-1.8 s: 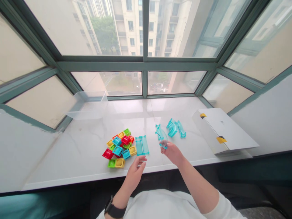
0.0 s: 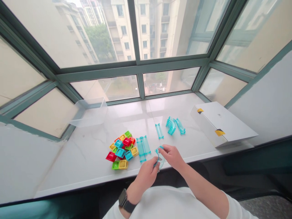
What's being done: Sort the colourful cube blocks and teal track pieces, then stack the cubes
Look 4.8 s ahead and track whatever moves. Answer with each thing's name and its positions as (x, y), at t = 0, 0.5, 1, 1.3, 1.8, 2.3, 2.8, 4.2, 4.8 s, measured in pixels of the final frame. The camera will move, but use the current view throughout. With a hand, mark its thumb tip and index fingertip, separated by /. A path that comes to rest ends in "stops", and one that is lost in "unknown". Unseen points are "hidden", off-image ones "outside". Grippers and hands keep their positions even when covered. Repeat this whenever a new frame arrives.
curved teal track piece: (160, 158) (160, 156) (160, 144) (164, 134) (174, 122) (173, 123) stops
left hand: (159, 163)/(161, 165) (160, 161)/(158, 168) (159, 148)/(163, 153) (165, 137)/(167, 140) (173, 130)/(174, 126) (172, 129)/(173, 124) stops

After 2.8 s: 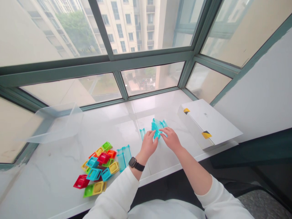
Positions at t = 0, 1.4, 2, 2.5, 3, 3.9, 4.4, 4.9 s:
straight teal track piece: (124, 159) (124, 159) (124, 159) (124, 159) (124, 159) (124, 159) (124, 159) (127, 164)
left hand: (157, 137)/(157, 131) (157, 138)/(157, 131) (156, 138)/(156, 131) (149, 141)/(149, 134) (128, 156)/(127, 149) (117, 176)/(118, 169) (114, 189)/(116, 180) (124, 184)/(126, 175)
right hand: (162, 133)/(158, 131) (161, 133)/(159, 131) (161, 134)/(158, 132) (162, 135)/(160, 131) (163, 137)/(159, 134) (149, 169)/(146, 167) (128, 175)/(132, 180) (135, 175)/(139, 181)

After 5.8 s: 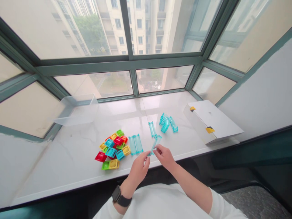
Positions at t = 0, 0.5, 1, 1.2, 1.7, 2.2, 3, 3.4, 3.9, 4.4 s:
straight teal track piece: (155, 145) (155, 148) (151, 137) (151, 133) (152, 127) stops
left hand: (149, 158)/(151, 152) (150, 158)/(151, 153) (150, 148)/(152, 146) (152, 143)/(152, 142) (152, 134)/(152, 135) (152, 134)/(152, 135) (152, 134)/(152, 135) (152, 134)/(152, 135) (148, 132)/(148, 134) (133, 155)/(133, 151)
right hand: (154, 151)/(154, 152) (158, 144)/(155, 153) (155, 149)/(154, 148) (156, 143)/(155, 143) (156, 135)/(155, 134) (156, 134)/(155, 133) (156, 134)/(155, 134) (156, 134)/(155, 134) (157, 137)/(157, 135) (144, 149)/(145, 150)

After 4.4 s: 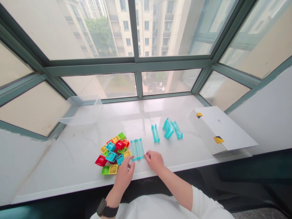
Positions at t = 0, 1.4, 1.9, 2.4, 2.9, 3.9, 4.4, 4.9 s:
straight teal track piece: (140, 149) (154, 147) (155, 148) (157, 150) (155, 150) (159, 155) (150, 143) (157, 133)
left hand: (134, 162)/(134, 157) (146, 164)/(147, 160) (149, 164)/(151, 162) (150, 167)/(152, 166) (147, 165)/(149, 161) (153, 166)/(154, 168) (153, 154)/(154, 157) (157, 144)/(158, 145)
right hand: (146, 155)/(147, 156) (155, 158)/(156, 160) (152, 161)/(154, 164) (150, 164)/(152, 167) (150, 163)/(154, 167) (164, 143)/(163, 153) (157, 154)/(155, 149) (160, 144)/(160, 145)

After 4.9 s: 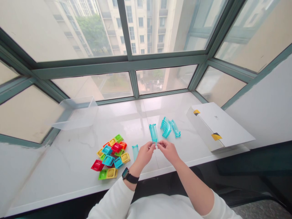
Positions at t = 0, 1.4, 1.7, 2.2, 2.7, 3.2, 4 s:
straight teal track piece: (136, 153) (136, 153) (136, 153) (136, 153) (136, 153) (136, 153) (145, 151)
left hand: (155, 145)/(156, 146) (154, 143)/(154, 138) (154, 143)/(153, 138) (154, 143)/(153, 138) (149, 149)/(149, 143) (135, 168)/(134, 162) (146, 161)/(147, 160)
right hand: (158, 145)/(158, 145) (157, 138)/(157, 139) (157, 138)/(157, 139) (157, 138)/(157, 139) (160, 147)/(160, 147) (147, 160)/(148, 163) (148, 163)/(148, 164)

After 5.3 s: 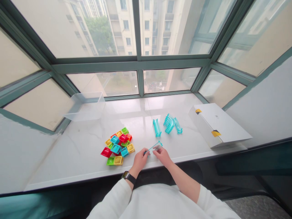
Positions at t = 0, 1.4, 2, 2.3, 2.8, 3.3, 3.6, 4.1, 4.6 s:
straight teal track piece: (154, 147) (157, 126) stops
left hand: (149, 152)/(149, 154) (156, 134)/(156, 131) (158, 135)/(158, 130) (158, 136)/(157, 130) (158, 136)/(157, 130) (158, 136)/(157, 130) (155, 137)/(155, 131) (137, 158)/(137, 166) (120, 144)/(112, 137)
right hand: (153, 150)/(153, 149) (161, 134)/(160, 134) (161, 131)/(160, 132) (161, 131)/(160, 131) (161, 131)/(160, 132) (161, 131)/(160, 131) (162, 133)/(163, 131) (165, 147)/(162, 147) (165, 148)/(162, 148)

